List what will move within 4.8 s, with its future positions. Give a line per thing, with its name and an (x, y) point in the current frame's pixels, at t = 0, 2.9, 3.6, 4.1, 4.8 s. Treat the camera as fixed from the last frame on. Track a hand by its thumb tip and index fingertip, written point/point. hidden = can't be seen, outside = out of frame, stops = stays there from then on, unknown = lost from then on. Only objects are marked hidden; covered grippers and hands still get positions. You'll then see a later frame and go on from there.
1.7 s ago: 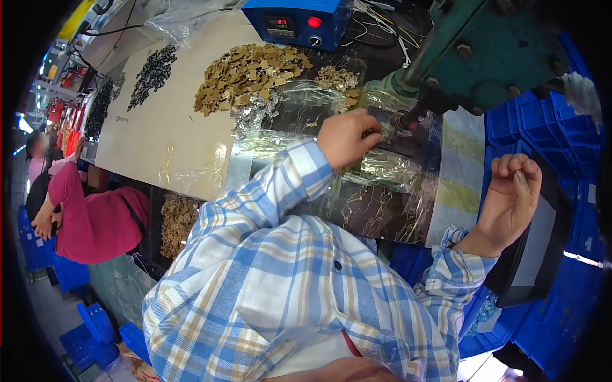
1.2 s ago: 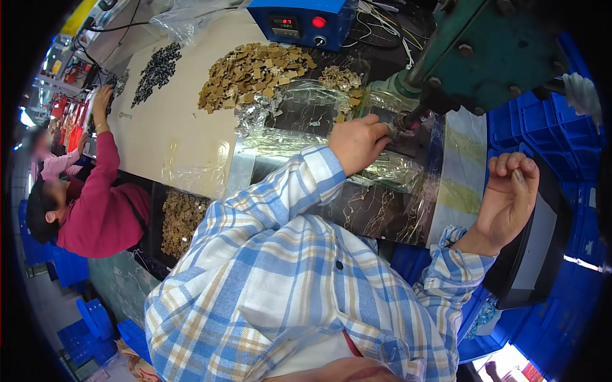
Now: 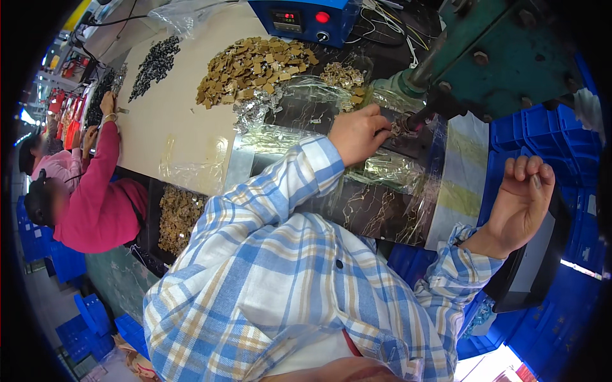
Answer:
left hand: (386, 134)/(385, 129) (158, 193)/(162, 193) (339, 122)/(338, 115) (317, 125)/(320, 117) (391, 135)/(392, 130)

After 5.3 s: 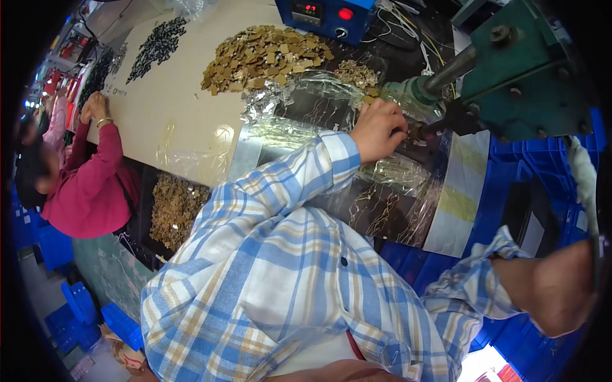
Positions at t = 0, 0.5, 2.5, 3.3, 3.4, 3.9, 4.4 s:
metal press lever with white wrapping: hidden hidden hidden (577, 189) (585, 182) (592, 147) (592, 147)
left hand: (399, 133)/(400, 128) (357, 141)/(359, 128) (401, 136)/(401, 130) (402, 138)/(400, 133) (403, 135)/(401, 131) (365, 128)/(366, 122) (340, 116)/(331, 115)

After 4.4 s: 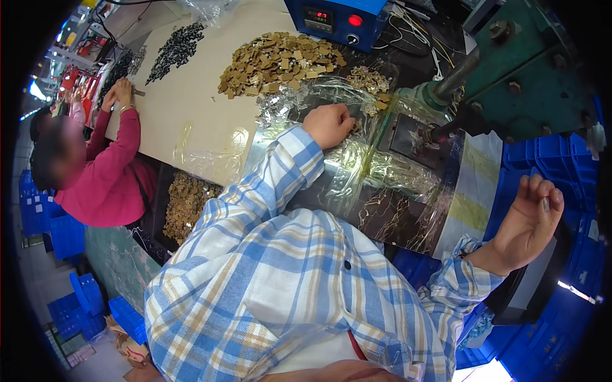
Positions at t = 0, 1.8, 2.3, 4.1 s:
small square metal clasp: hidden (365, 107) (399, 130) hidden
left hand: (352, 121)/(343, 120) (363, 105)/(364, 106) (387, 133)/(391, 128) (377, 97)/(377, 98)

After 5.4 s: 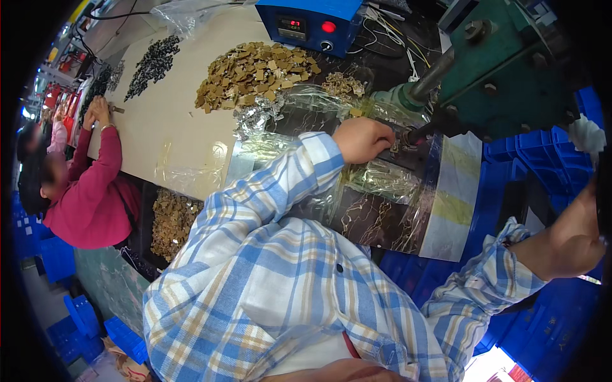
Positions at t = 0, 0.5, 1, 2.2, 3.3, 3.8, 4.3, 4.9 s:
metal press lever with white wrapping: hidden (568, 176) hidden (583, 132) hidden hidden hidden (576, 131)
left hand: (386, 144)/(388, 140) (391, 146)/(393, 142) (337, 102)/(340, 107) (349, 125)/(350, 121) (337, 124)/(338, 117) (172, 187)/(166, 180) (350, 152)/(363, 126) (363, 98)/(363, 80)

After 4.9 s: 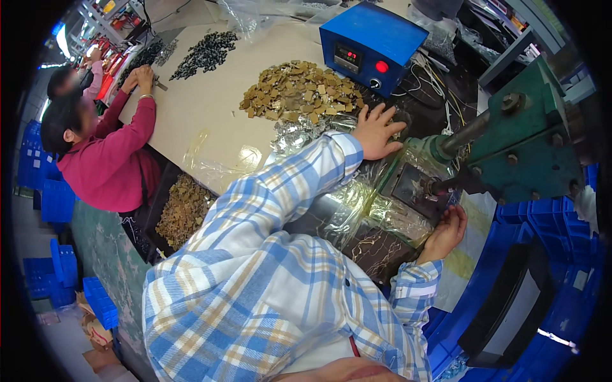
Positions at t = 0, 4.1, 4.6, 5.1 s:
metal press lever with white wrapping: (585, 202) hidden (574, 242) (588, 200)
small heap of gold metal parts: (390, 129) (366, 167) stops
left hand: (397, 141)/(401, 123) (416, 191)/(416, 185) (417, 189)/(417, 183) (368, 156)/(359, 155)

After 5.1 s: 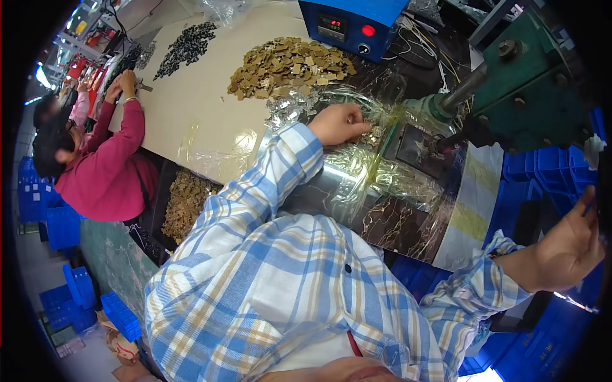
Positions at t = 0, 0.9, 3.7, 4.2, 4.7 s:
metal press lever with white wrapping: (595, 153) (592, 158) hidden (579, 197) (598, 158)
left hand: (366, 123)/(357, 123) (340, 105)/(342, 100) (417, 149)/(416, 146) (415, 152)/(415, 145) (355, 94)/(357, 96)

